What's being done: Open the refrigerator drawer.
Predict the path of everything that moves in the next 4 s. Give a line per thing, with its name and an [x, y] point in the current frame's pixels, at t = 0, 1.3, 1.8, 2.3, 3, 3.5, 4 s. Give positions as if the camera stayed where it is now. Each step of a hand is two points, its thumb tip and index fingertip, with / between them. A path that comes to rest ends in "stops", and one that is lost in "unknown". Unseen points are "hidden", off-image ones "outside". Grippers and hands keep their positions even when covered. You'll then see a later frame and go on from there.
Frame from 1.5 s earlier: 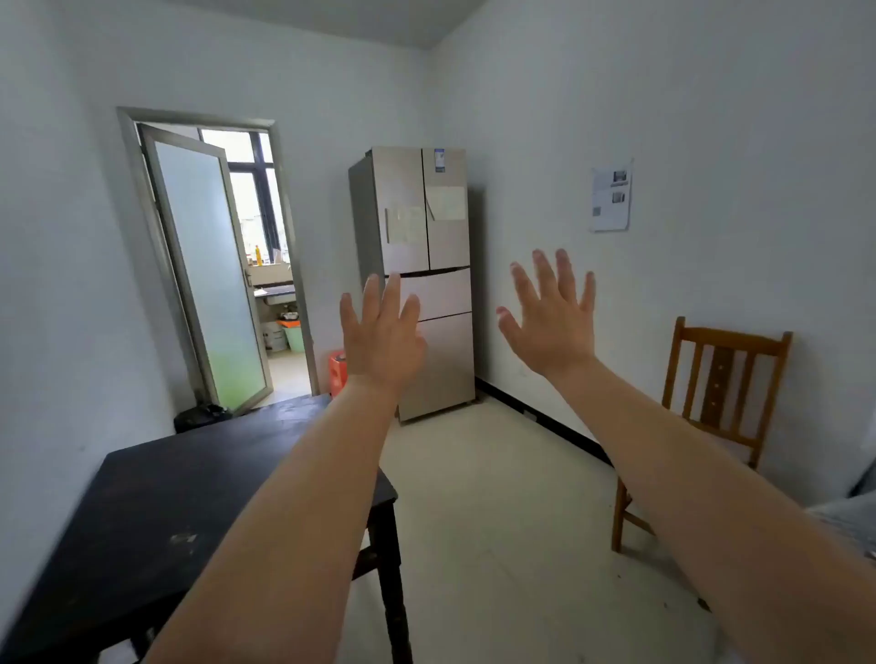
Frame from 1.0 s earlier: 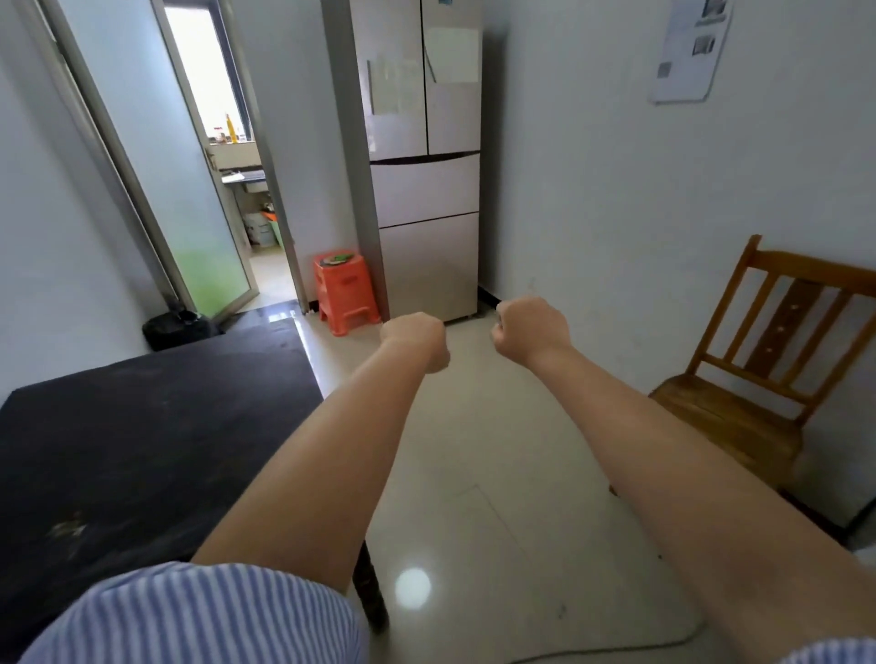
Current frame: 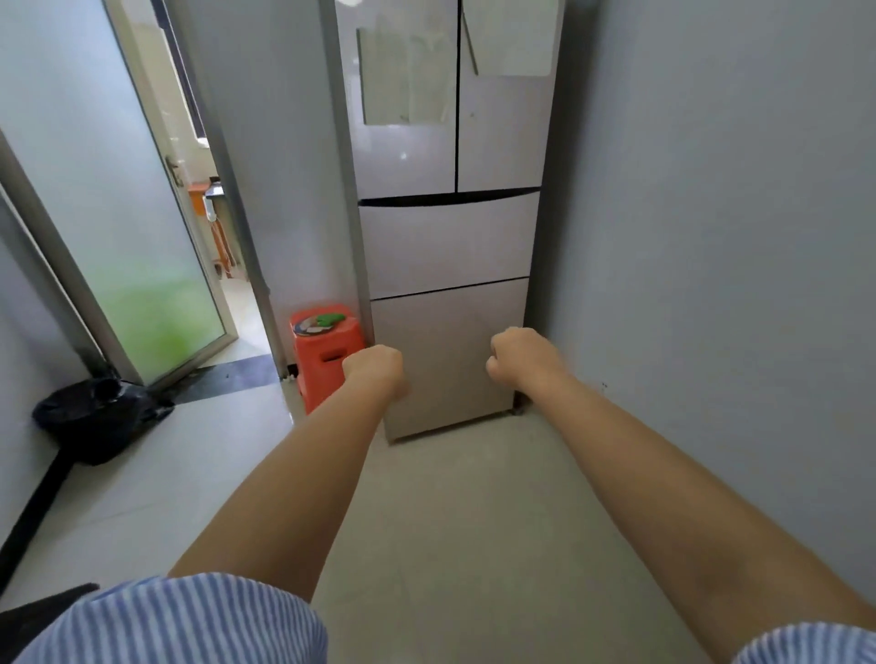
refrigerator compartment door: [449, 244] [437, 241] [453, 238] [509, 270] [593, 258] [601, 261] [556, 242]
left hand: [393, 377]/[389, 377] [366, 232]/[360, 231] [385, 246]/[378, 241] [446, 233]/[449, 226] [639, 222]/[649, 212] [622, 216]/[636, 203] [485, 231]/[480, 233]
right hand: [498, 355]/[504, 357] [398, 192]/[387, 182] [401, 207]/[397, 206] [501, 228]/[495, 224] [686, 230]/[686, 219] [691, 240]/[692, 232] [524, 217]/[525, 221]

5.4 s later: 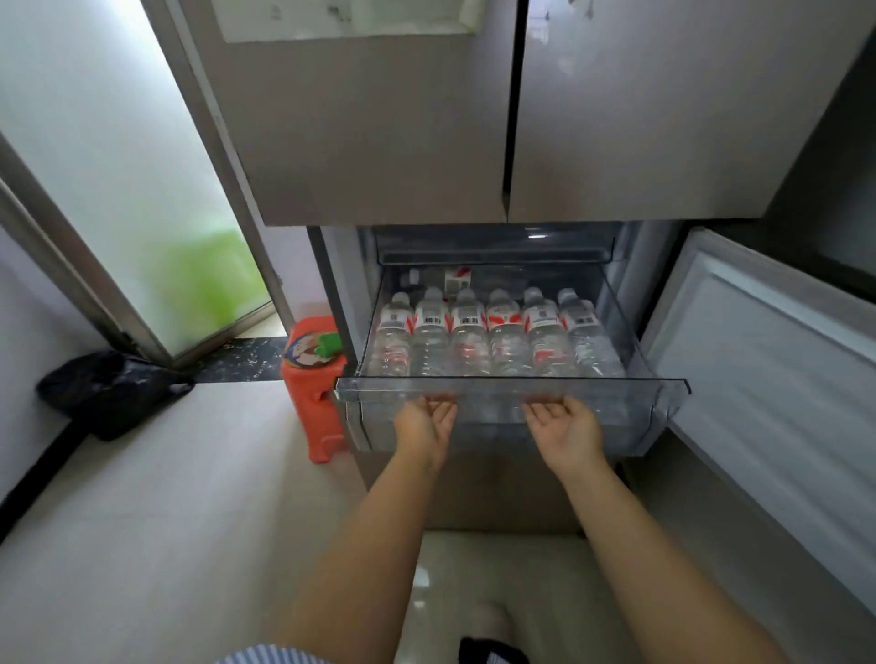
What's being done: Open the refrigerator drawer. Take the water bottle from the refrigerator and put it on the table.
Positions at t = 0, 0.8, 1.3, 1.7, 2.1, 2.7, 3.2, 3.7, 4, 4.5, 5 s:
water bottle with red and white label: [391, 340] [391, 340] [391, 340] [392, 367] [393, 351] [213, 278] outside hidden hidden hidden hidden
water bottle with red and white label: [431, 335] [431, 335] [434, 367] [436, 339] [447, 338] [319, 259] outside hidden hidden hidden hidden
left hand: [427, 403]/[445, 392] [374, 360]/[370, 377] [375, 345]/[371, 341] [409, 320]/[402, 312] [422, 288]/[414, 284] [183, 215]/[182, 217] outside unknown
right hand: [557, 399]/[543, 395] [452, 339]/[445, 352] [414, 313]/[427, 311] [441, 287]/[458, 267] [464, 290]/[464, 277] [279, 198]/[286, 189] outside unknown

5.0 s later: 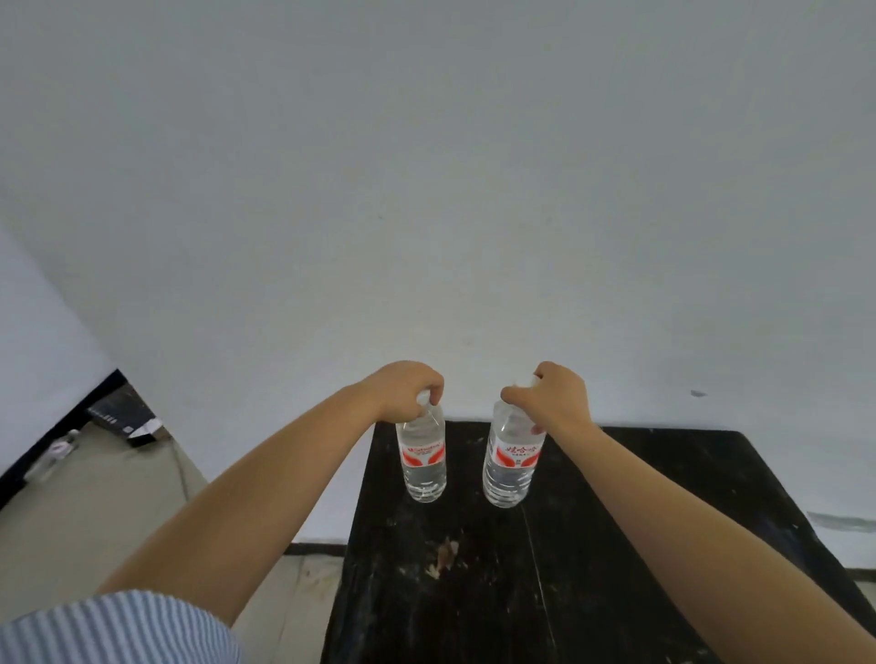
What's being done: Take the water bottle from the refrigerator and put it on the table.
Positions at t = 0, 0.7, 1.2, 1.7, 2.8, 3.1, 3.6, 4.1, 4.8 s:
water bottle with red and white label: [422, 449] [428, 390] stops
water bottle with red and white label: [515, 446] [463, 390] stops
left hand: [423, 405]/[431, 400] [433, 357]/[442, 343] [439, 352]/[459, 338] outside unknown
right hand: [503, 392]/[529, 393] [451, 355]/[467, 348] [534, 363]/[529, 351] outside unknown

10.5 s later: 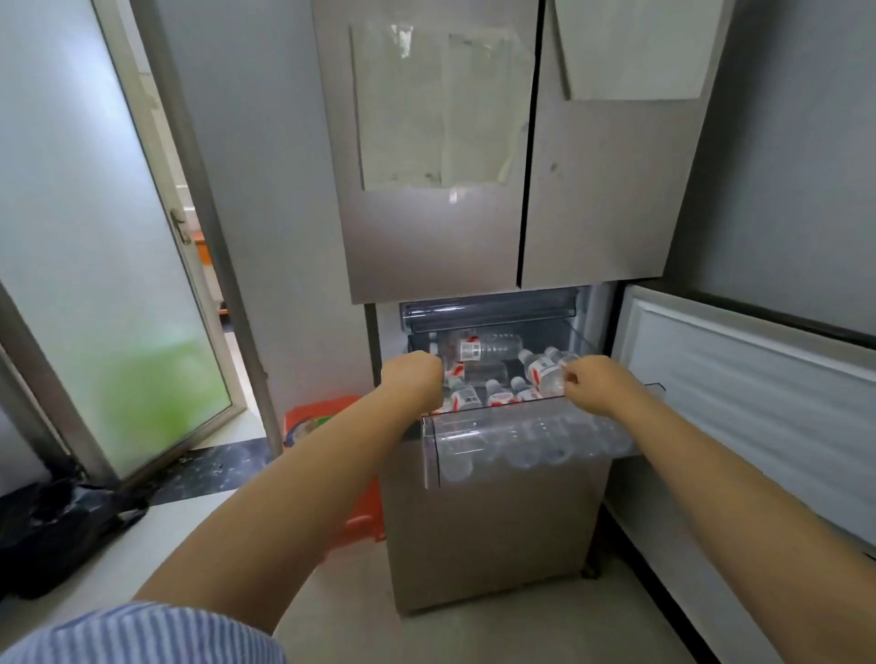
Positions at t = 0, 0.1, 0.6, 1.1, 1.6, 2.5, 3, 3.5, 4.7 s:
water bottle with red and white label: [545, 375] [545, 375] [545, 375] [556, 379] [539, 375] [395, 576] hidden hidden hidden
water bottle with red and white label: [564, 363] [564, 363] [564, 363] [586, 385] [589, 353] [390, 475] outside hidden hidden
left hand: [425, 383]/[425, 386] [445, 367]/[443, 370] [532, 363]/[524, 380] [554, 336]/[551, 340] [511, 346]/[503, 355] [311, 492]/[284, 493] unknown
right hand: [566, 379]/[566, 389] [568, 364]/[569, 373] [576, 347]/[575, 353] [541, 357]/[555, 348] [560, 334]/[569, 328] [396, 428]/[374, 427] unknown

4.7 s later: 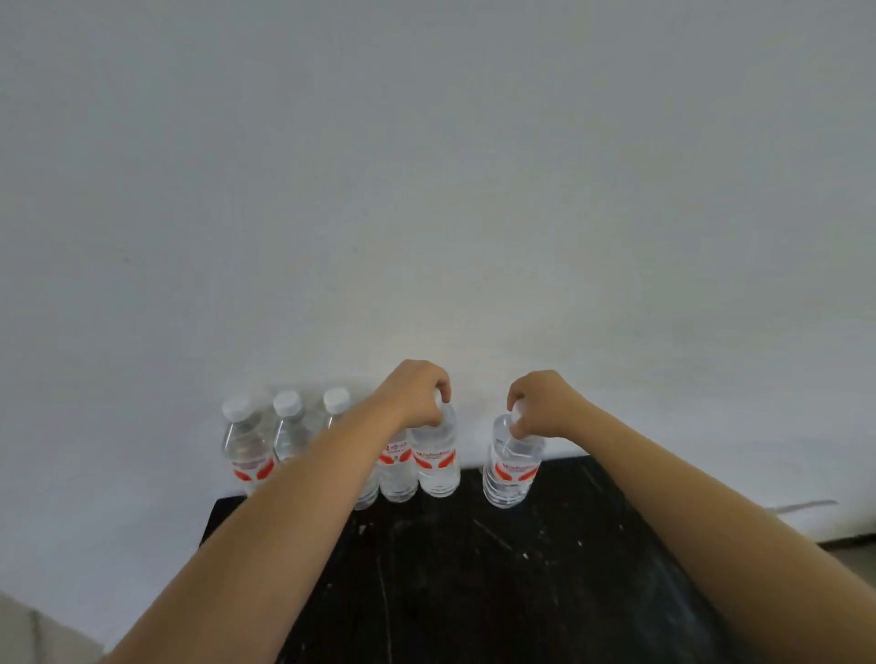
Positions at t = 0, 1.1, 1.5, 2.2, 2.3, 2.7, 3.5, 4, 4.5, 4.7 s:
water bottle with red and white label: [435, 446] [470, 462] [470, 462] hidden hidden hidden hidden hidden hidden hidden
water bottle with red and white label: [512, 459] [463, 438] [463, 438] hidden hidden hidden hidden hidden hidden hidden
left hand: [434, 411]/[445, 400] [451, 374]/[469, 342] [810, 487]/[797, 437] unknown
right hand: [507, 421]/[503, 404] [555, 367]/[544, 346] outside unknown

